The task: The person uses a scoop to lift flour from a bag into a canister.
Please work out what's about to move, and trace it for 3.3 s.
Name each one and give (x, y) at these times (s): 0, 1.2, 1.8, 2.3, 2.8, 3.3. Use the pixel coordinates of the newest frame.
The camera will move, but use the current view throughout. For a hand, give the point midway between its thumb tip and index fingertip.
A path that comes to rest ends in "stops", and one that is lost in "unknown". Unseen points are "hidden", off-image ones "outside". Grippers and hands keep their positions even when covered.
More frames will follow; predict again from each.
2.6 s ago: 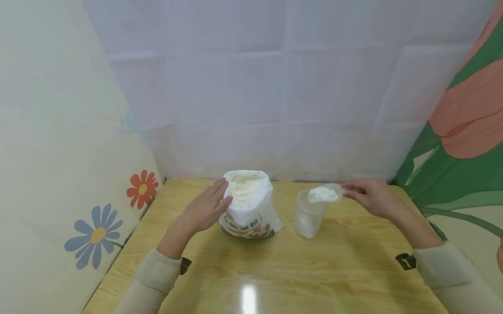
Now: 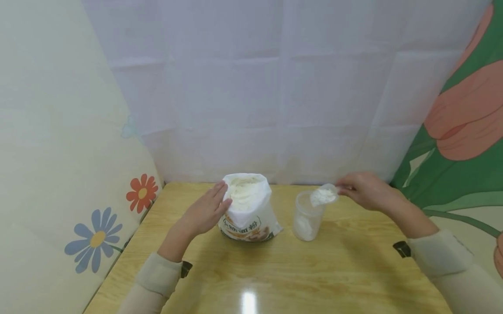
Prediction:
translucent plastic scoop: (327, 194) (325, 192) (311, 181) (287, 177) (272, 178) (263, 182)
right hand: (340, 191) (340, 189) (326, 178) (302, 173) (284, 171) (272, 175)

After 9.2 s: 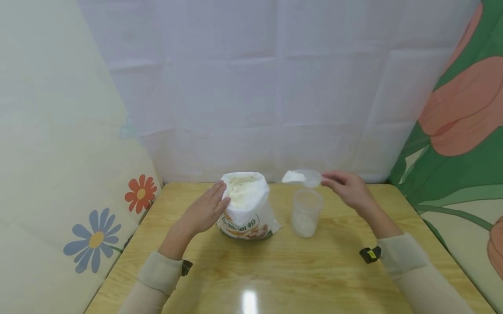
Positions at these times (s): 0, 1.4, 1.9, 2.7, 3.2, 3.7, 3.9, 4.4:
translucent plastic scoop: (306, 178) (327, 189) (328, 192) (324, 190) stops
right hand: (325, 179) (346, 189) (346, 191) (341, 189) stops

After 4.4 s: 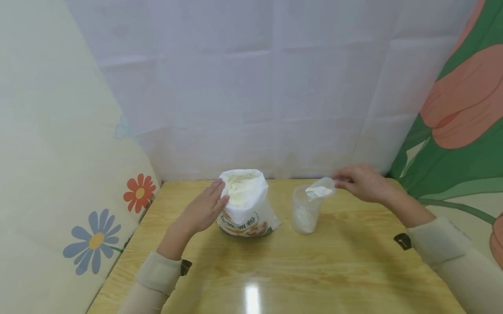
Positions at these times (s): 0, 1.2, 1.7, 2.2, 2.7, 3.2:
translucent plastic scoop: (323, 188) (323, 187) (318, 181) (296, 173) (277, 173) (268, 171)
right hand: (337, 183) (338, 181) (334, 176) (314, 169) (291, 168) (280, 165)

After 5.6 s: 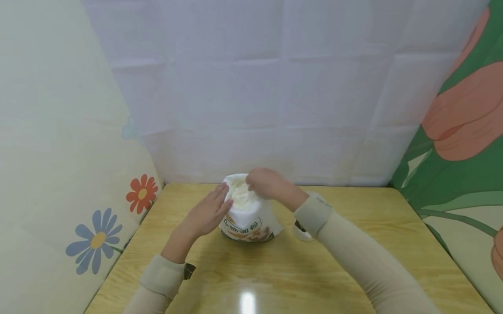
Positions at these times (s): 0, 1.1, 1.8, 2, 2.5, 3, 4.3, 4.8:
translucent plastic scoop: (246, 193) (251, 188) (255, 185) (255, 185) (257, 185) (262, 182) (314, 183) (325, 189)
right hand: (250, 189) (263, 181) (269, 180) (270, 180) (272, 180) (279, 179) (335, 184) (346, 190)

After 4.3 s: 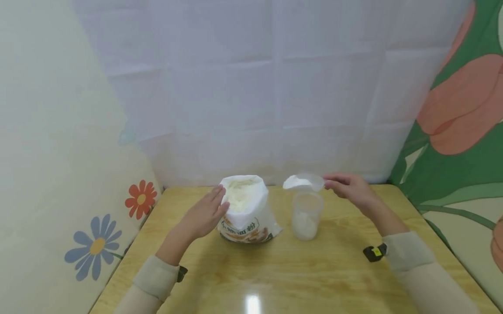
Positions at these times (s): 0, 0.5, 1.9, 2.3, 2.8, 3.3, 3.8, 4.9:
translucent plastic scoop: (307, 182) (319, 188) (326, 196) (326, 196) (326, 196) (324, 195) (323, 194) (320, 193)
right hand: (328, 182) (339, 188) (346, 195) (346, 194) (344, 192) (342, 191) (339, 190) (334, 188)

